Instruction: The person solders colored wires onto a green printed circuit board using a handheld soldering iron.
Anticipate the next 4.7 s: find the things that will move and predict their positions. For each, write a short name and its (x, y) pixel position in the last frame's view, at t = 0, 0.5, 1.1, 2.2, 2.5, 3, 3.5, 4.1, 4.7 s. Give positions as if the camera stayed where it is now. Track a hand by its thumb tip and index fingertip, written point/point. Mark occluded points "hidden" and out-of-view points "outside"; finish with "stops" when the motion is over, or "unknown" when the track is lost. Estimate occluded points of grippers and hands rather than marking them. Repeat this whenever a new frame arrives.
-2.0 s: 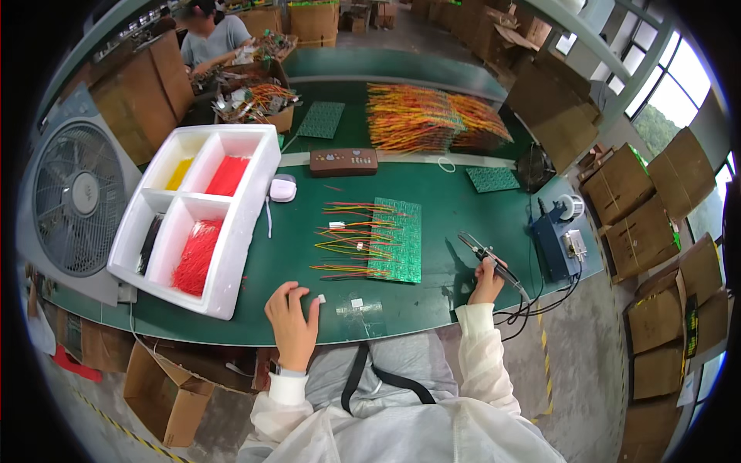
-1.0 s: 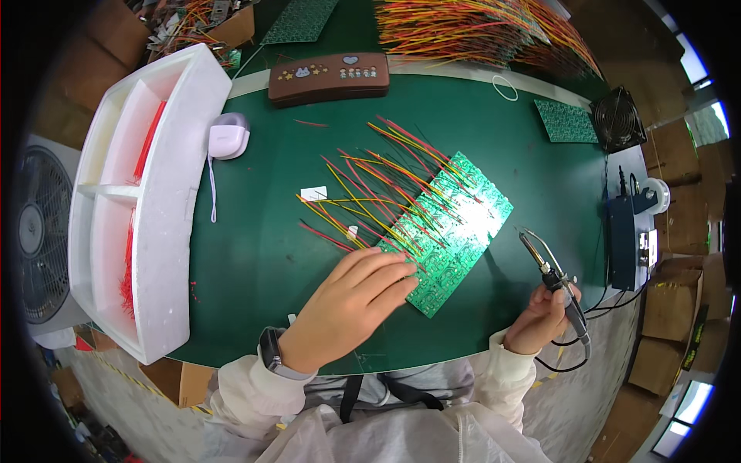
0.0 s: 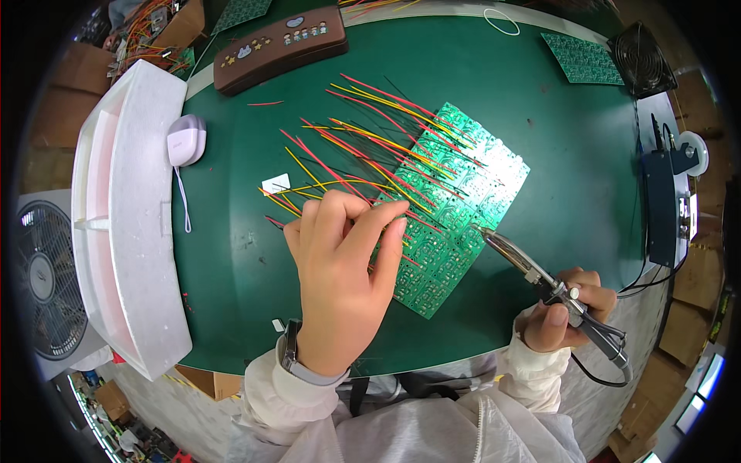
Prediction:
soldering iron with solder feeder: (556, 292) (550, 293) (545, 288) (541, 290) (538, 293) (538, 293) (553, 286) (596, 256) (599, 248)
green circuit board with colored wires attached: (459, 205) (459, 205) (459, 205) (459, 205) (459, 205) (459, 205) (459, 205) (459, 205) (454, 188)
short black wire: hidden (439, 194) (412, 202) (401, 226) (402, 232) (403, 236) (402, 232) (400, 228) (412, 195)
left hand: (395, 228)/(400, 211) (419, 227)/(426, 208) (432, 234)/(437, 221) stops
right hand: (556, 311)/(577, 287) (537, 310)/(567, 286) (531, 303)/(562, 280) (526, 307)/(558, 282) (525, 309)/(556, 287) (523, 310)/(557, 288) (551, 308)/(581, 288) (602, 281)/(609, 256) (607, 268)/(610, 250)

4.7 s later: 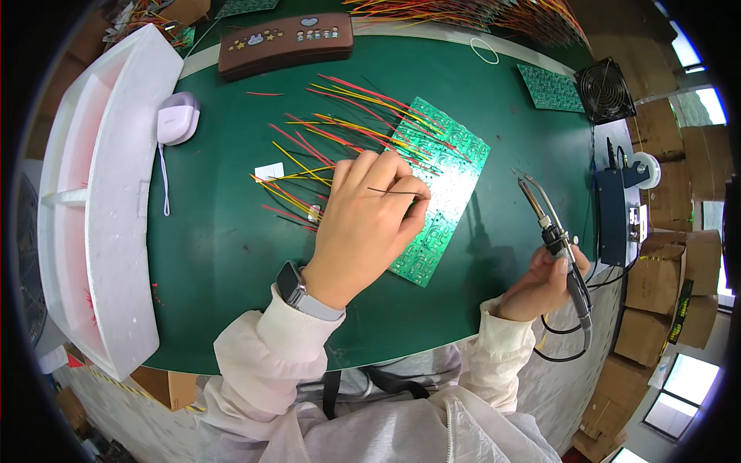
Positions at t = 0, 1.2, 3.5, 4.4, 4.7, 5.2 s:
soldering iron with solder feeder: (557, 243) (559, 238) hidden (523, 267) (512, 280) (509, 274)
green circuit board with colored wires attached: (433, 189) (432, 187) (420, 233) (423, 174) stops
short black wire: (396, 192) (428, 180) hidden hidden hidden hidden
left hand: (417, 202)/(418, 198) (430, 201)/(428, 195) (360, 373)/(357, 361) (386, 235)/(397, 224) (393, 228)/(401, 216) (396, 229)/(403, 217)
right hand: (565, 258)/(567, 245) (567, 253)/(565, 240) (526, 244)/(530, 236) (530, 287)/(540, 263) (522, 292)/(528, 272) (516, 289)/(526, 270)

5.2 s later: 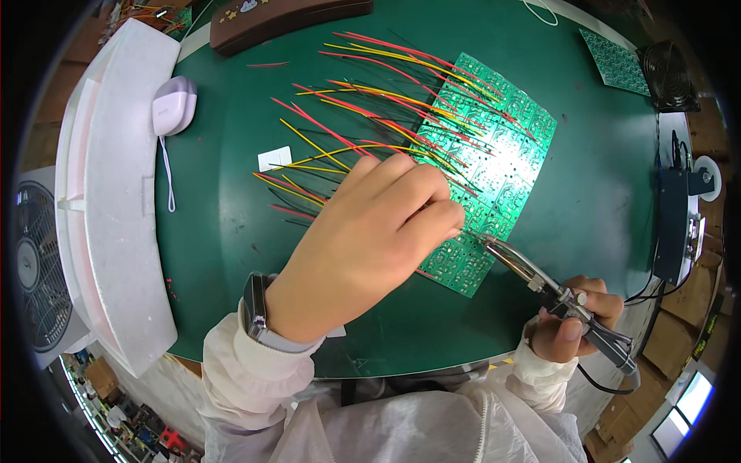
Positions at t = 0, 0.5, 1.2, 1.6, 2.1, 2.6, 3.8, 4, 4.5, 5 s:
right hand: (571, 325)/(583, 294) (577, 326)/(587, 297) (570, 328)/(582, 295) (572, 323)/(583, 291) (566, 329)/(583, 294) (557, 330)/(581, 293) (544, 328)/(573, 298) stops

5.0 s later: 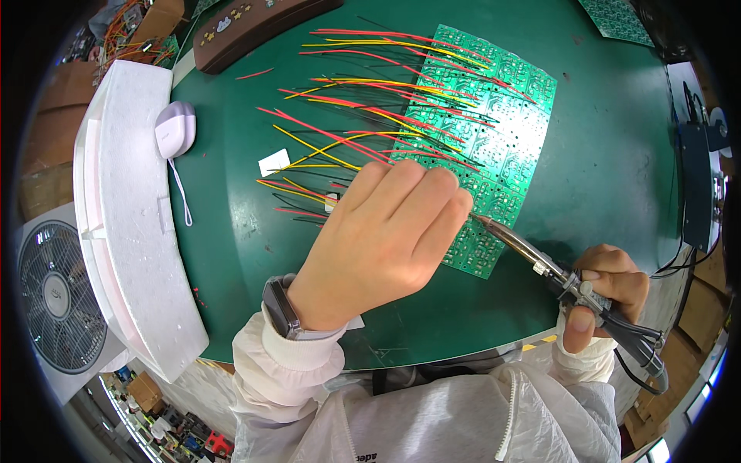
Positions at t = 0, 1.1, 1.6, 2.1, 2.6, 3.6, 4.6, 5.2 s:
soldering iron with solder feeder: (578, 289) (669, 203) (664, 199) (658, 194) (650, 181) (650, 174) stops
left hand: (438, 213)/(448, 203) (457, 205)/(456, 195) (456, 183)/(462, 171) (439, 227)/(447, 196) (98, 263)/(95, 262) (118, 223)/(121, 225) (99, 242)/(101, 237) (115, 292)/(110, 286)
right hand: (564, 312)/(597, 278) (667, 212)/(668, 196) (652, 202)/(669, 185) (642, 185)/(654, 176) (643, 178)/(657, 168) (643, 170)/(654, 159) (643, 166)/(650, 154) (647, 172)/(654, 159)

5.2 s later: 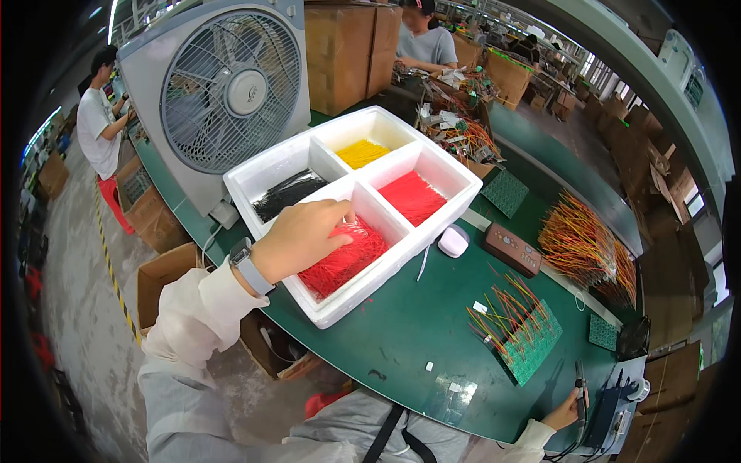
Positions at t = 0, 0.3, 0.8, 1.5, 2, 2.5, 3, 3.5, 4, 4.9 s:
soldering iron with solder feeder: (581, 391) (578, 389) (576, 392) (566, 393) (555, 400) (543, 408) stops
short black wire: hidden hidden (294, 173) (421, 286) (516, 368) (509, 371) stops
left hand: (343, 227)/(341, 219) (299, 186)/(298, 177) (283, 174)/(282, 171) (451, 325)/(461, 317) (507, 367)/(515, 363) (500, 370)/(508, 366) stops
right hand: (578, 390)/(584, 387) (575, 388)/(582, 386) (571, 390)/(580, 387) (560, 392)/(570, 391) (550, 403)/(560, 402) (539, 411)/(551, 408) (533, 410)/(546, 406) stops

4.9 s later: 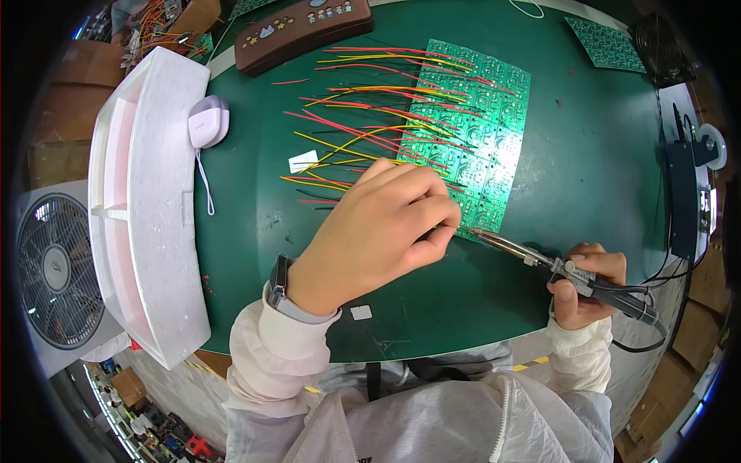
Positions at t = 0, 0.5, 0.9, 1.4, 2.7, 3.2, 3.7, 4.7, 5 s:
soldering iron with solder feeder: (566, 270) (564, 271) (557, 279) (557, 286) (557, 281) (556, 280) (557, 281) (563, 276) (618, 250)
right hand: (551, 288)/(581, 260) (547, 289)/(578, 261) (540, 294)/(575, 266) (536, 295)/(571, 270) (538, 296)/(572, 270) (540, 296)/(574, 271) (539, 297)/(573, 271) (550, 295)/(583, 268) (628, 272)/(633, 252)

